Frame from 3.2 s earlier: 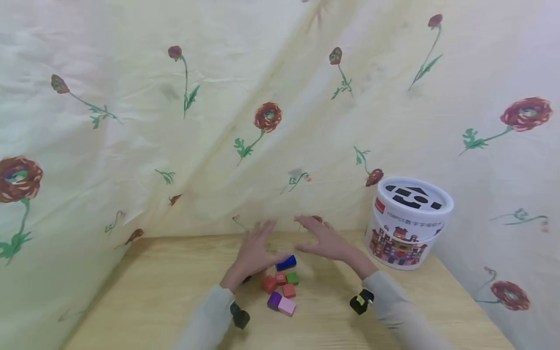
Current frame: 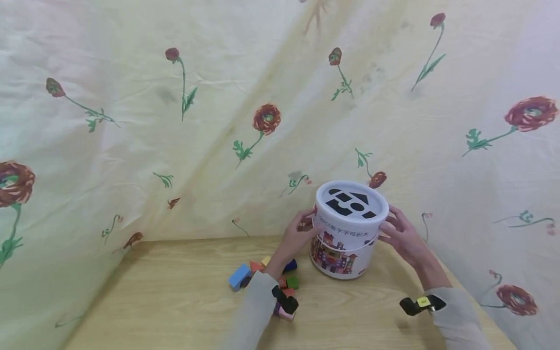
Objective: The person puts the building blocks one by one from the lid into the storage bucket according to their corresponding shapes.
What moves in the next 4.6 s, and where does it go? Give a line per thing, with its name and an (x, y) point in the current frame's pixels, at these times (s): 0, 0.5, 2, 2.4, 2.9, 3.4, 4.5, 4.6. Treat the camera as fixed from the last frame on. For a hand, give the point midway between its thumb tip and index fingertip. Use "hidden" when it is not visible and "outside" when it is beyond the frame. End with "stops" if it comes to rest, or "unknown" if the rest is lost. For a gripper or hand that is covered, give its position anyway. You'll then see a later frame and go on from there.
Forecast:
white shape-sorter bucket with lid: (347, 230) (328, 234) (321, 235) stops
left hand: (328, 217) (308, 223) (292, 273) (298, 305) (296, 311) (300, 312) (307, 315) (308, 315)
right hand: (390, 214) (369, 217) (357, 206) stops

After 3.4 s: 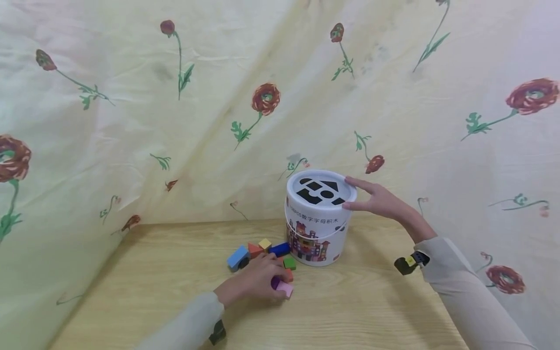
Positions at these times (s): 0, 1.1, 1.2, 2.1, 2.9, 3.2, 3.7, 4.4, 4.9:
pink block: (285, 290) (292, 292) (292, 292) (291, 284) (283, 187) (288, 171) (300, 168) (305, 174) (305, 175)
left hand: (297, 291) (304, 294) (305, 294) (306, 287) (295, 188) (300, 171) (313, 168) (315, 174) (316, 176)

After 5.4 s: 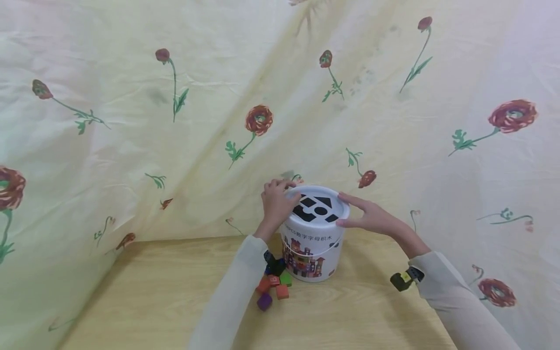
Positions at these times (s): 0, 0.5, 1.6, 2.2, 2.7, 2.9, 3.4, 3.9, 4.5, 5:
dark blue cylinder block: (276, 266) (276, 266) (277, 265) (278, 263) (276, 258) (274, 255) (273, 236) (272, 206) (297, 192) (316, 198)
left hand: (306, 190) (286, 195) (286, 265) (287, 267) (287, 262) (286, 258) (283, 236) (280, 204) (305, 187) (325, 195)

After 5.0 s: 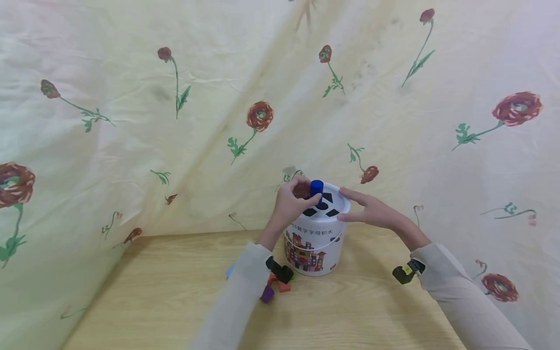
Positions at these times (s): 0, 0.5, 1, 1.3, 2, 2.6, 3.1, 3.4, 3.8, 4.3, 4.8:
left hand: (326, 190) (333, 193) (332, 193) (332, 194) (330, 192) (311, 192) (285, 216) (270, 231) (253, 253) (245, 267) (252, 266)

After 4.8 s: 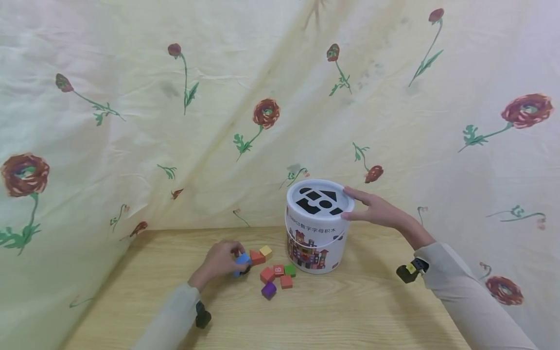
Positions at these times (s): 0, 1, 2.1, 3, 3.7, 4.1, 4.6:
light blue arch block: (241, 263) (241, 248) (304, 200) (309, 202) hidden hidden hidden
left hand: (255, 261) (251, 244) (305, 192) (309, 198) (310, 200) (311, 200) (303, 203)

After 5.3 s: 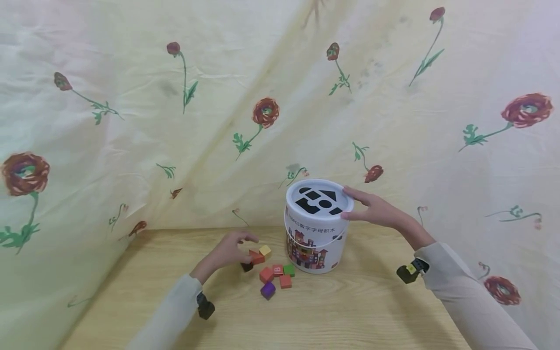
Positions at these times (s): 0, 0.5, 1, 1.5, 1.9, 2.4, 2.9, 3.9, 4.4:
dark brown short cylinder block: (247, 265) (247, 264) (244, 265) (243, 266) (244, 260) (252, 240) (279, 199) (326, 189) (325, 193)
left hand: (265, 250) (257, 267) (254, 271) (254, 270) (256, 263) (264, 243) (290, 200) (336, 188) (334, 191)

